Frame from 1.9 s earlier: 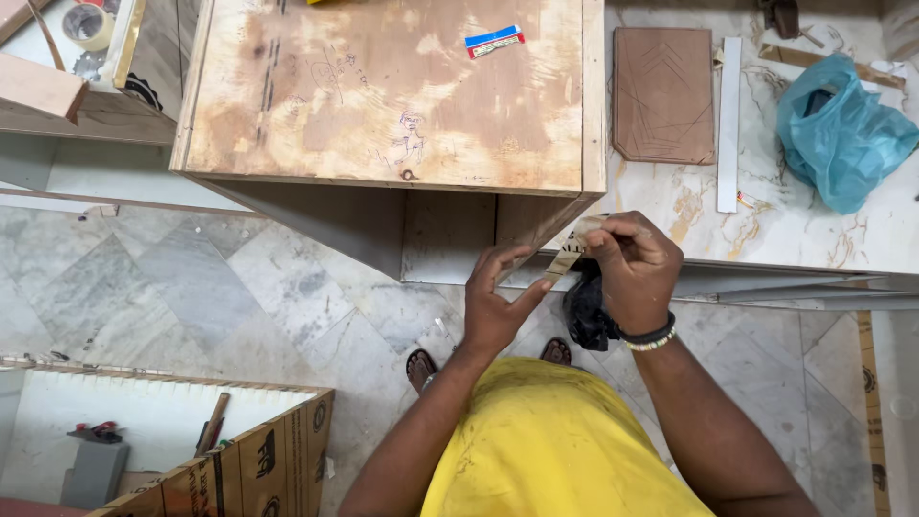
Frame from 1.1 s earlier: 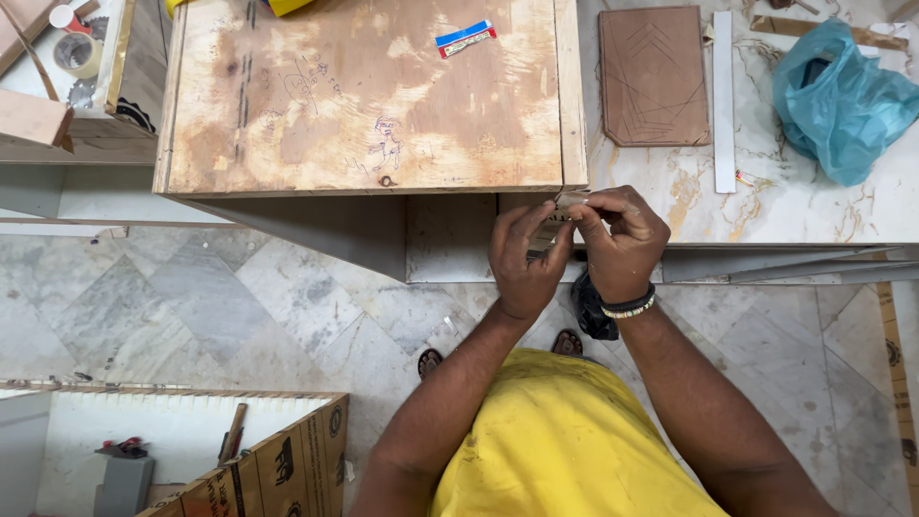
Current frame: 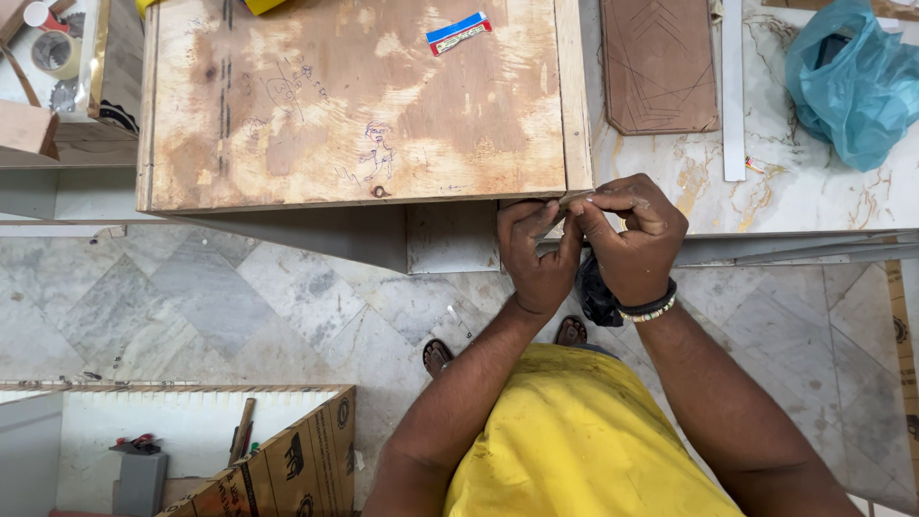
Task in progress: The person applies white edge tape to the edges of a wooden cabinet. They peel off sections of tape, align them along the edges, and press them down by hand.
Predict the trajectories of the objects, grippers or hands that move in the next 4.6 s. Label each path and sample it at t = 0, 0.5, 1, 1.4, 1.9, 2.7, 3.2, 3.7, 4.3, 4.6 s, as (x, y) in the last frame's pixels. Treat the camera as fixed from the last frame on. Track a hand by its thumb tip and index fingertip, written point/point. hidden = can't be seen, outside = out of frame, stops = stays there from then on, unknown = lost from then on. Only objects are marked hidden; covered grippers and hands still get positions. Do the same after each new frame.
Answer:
long edge banding strip with printed film: (567, 205) (570, 202) (573, 198) (571, 198) (554, 211) (574, 196) (521, 250) (527, 236) (519, 255) (501, 275)
left hand: (573, 214)/(554, 205) (566, 211)/(557, 206) (564, 209)/(555, 204) (565, 210)/(556, 205) (563, 205)/(553, 203) (558, 225)/(537, 198) (526, 235)/(521, 226) (527, 240)/(521, 230) (533, 239)/(519, 241) (528, 242)/(515, 241)
right hand: (578, 204)/(591, 199) (578, 202)/(594, 201) (586, 199)/(602, 190) (584, 195)/(601, 186) (552, 229)/(563, 219) (547, 235)/(557, 226) (542, 214)/(557, 211) (516, 257)/(524, 251) stops

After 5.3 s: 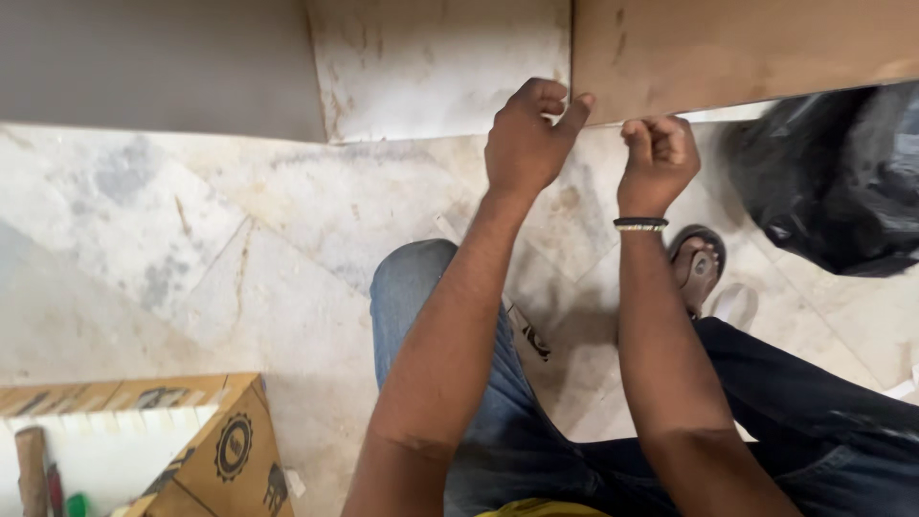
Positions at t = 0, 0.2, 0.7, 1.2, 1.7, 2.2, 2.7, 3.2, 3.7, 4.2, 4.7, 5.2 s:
long edge banding strip with printed film: (704, 112) (670, 119) (660, 125) (665, 131) (745, 128) outside outside hidden hidden hidden hidden hidden
left hand: (585, 110)/(560, 105) (589, 139)/(568, 117) (643, 169)/(603, 144) (652, 173)/(610, 135) (614, 162)/(590, 122) (604, 158)/(585, 115) (562, 135)/(555, 91) unknown
right hand: (637, 121)/(647, 124) (616, 132)/(620, 128) (608, 141)/(611, 128) (641, 154)/(620, 139) (616, 134)/(634, 127) (777, 122)/(860, 52) unknown

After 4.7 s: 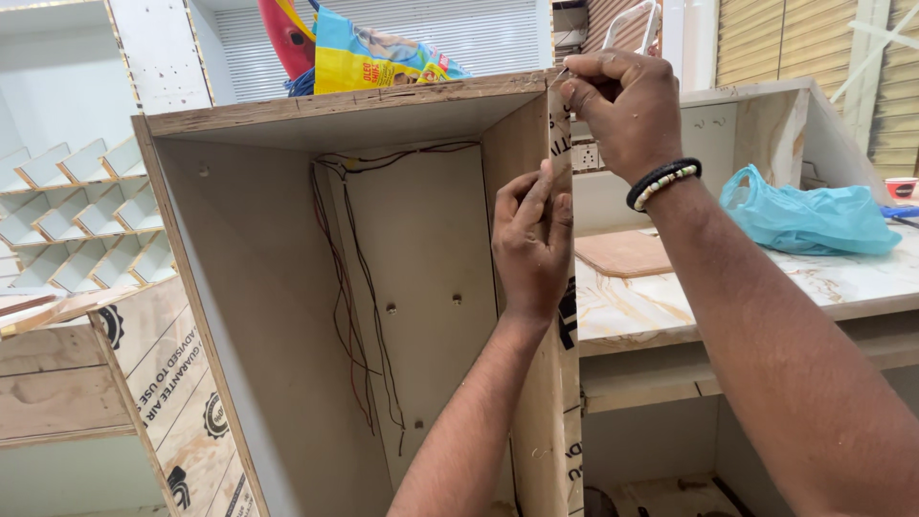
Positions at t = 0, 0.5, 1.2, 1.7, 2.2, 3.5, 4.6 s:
long edge banding strip with printed film: (567, 294) (568, 302) (564, 325) (553, 224) (554, 239) (598, 182) (560, 250)
left hand: (566, 198)/(548, 162) (566, 199)/(548, 162) (561, 200)/(544, 166) (560, 197)/(538, 164) (567, 194)/(540, 176) (582, 168)/(558, 155) (711, 350)/(692, 383)
right hand: (563, 84)/(567, 61) (566, 84)/(573, 61) (562, 99)/(570, 63) (569, 136)/(572, 103) (574, 138)/(571, 120) (597, 141)/(603, 133) outside/(781, 350)

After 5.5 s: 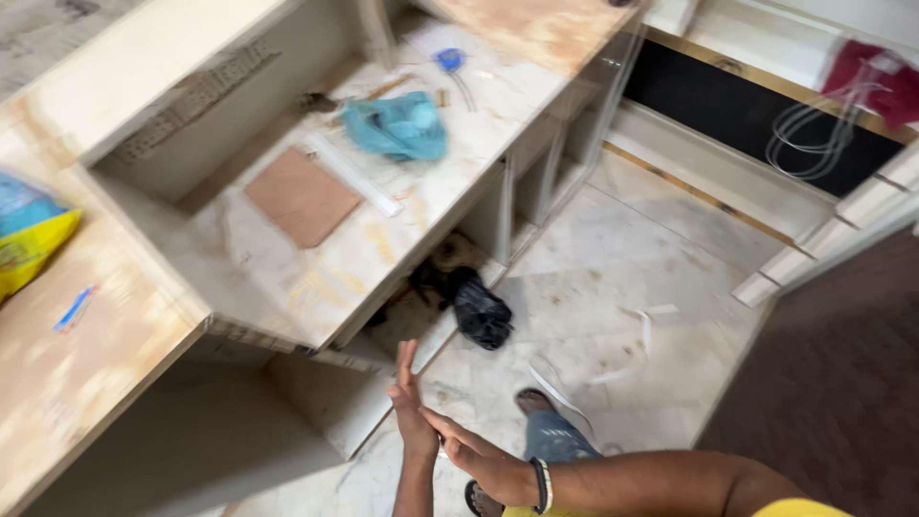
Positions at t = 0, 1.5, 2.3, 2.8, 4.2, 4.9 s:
roll of cream masking tape: outside outside outside outside (328, 469) (432, 414)
left hand: (389, 389)/(418, 343) (373, 496)/(380, 486) outside outside (349, 505)/(330, 421) (473, 425)/(409, 384)
right hand: (458, 441)/(425, 408) (402, 447)/(407, 446) outside outside (369, 512)/(368, 481) (486, 436)/(458, 424)

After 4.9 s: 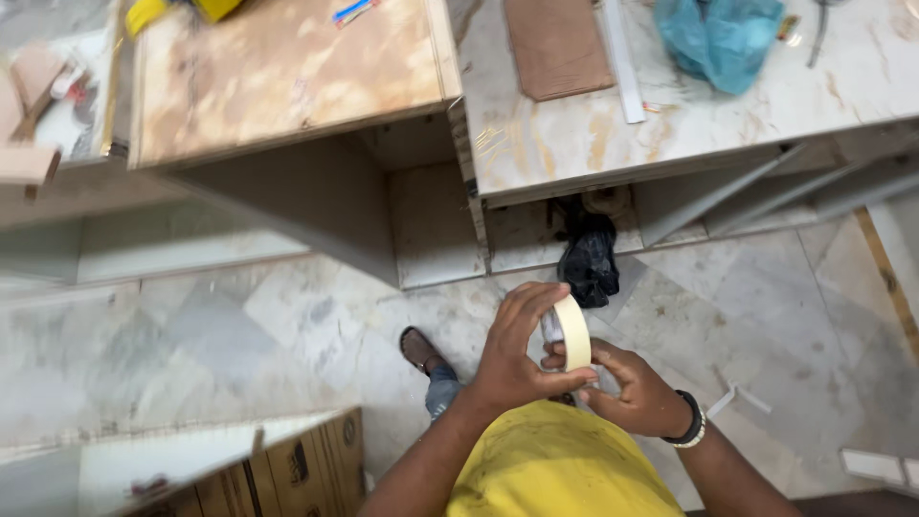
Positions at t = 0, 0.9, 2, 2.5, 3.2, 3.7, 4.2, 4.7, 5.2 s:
roll of cream masking tape: (567, 336) (511, 362) (520, 260) (471, 239) (487, 238) (501, 224) (526, 183) (523, 77) (509, 58)
left hand: (586, 372)/(560, 292) (505, 386)/(496, 351) (503, 279)/(490, 243) (457, 257)/(441, 235) (471, 255)/(460, 238) (483, 243)/(469, 227) (484, 175)/(482, 172) (492, 131)/(483, 124) (482, 125)/(471, 121)
right hand: (583, 387)/(561, 355) (560, 346)/(533, 350) (563, 244)/(547, 257) (499, 282)/(490, 259) (512, 283)/(505, 261) (522, 264)/(509, 211) (522, 196)/(518, 169) (506, 115)/(513, 115) (501, 96)/(497, 98)

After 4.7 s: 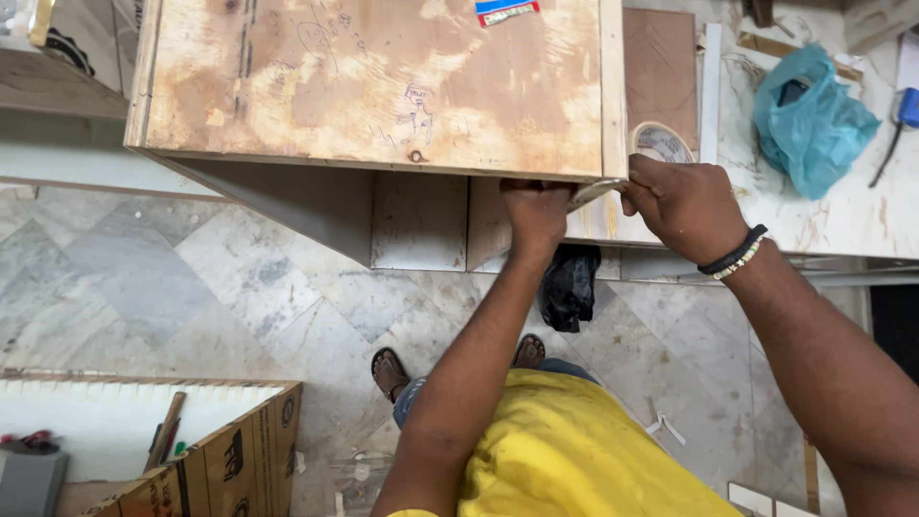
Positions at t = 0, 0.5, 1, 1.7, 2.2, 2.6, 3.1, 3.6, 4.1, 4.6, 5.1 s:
roll of cream masking tape: (659, 152) (650, 124) (644, 141) (680, 278) (671, 304) (670, 300) (669, 298) (669, 298) (666, 283) (648, 247) (630, 158)
left hand: (567, 174)/(558, 163) (590, 189)/(575, 179) (624, 164)/(588, 170) (603, 185)/(579, 187) (599, 182)/(586, 190) (629, 181)/(592, 190) (625, 193)/(576, 195) (577, 205)/(557, 204) (668, 285)/(629, 254) (569, 257)/(567, 256) (543, 186)/(531, 180)
right hand: (621, 186)/(625, 186) (619, 161)/(613, 161) (619, 156)/(605, 155) (685, 247)/(664, 266) (676, 276)/(660, 293) (669, 275)/(656, 290) (665, 279)/(651, 289) (664, 288)/(650, 292) (663, 315)/(641, 242) (612, 275)/(601, 244) (593, 203)/(599, 199)

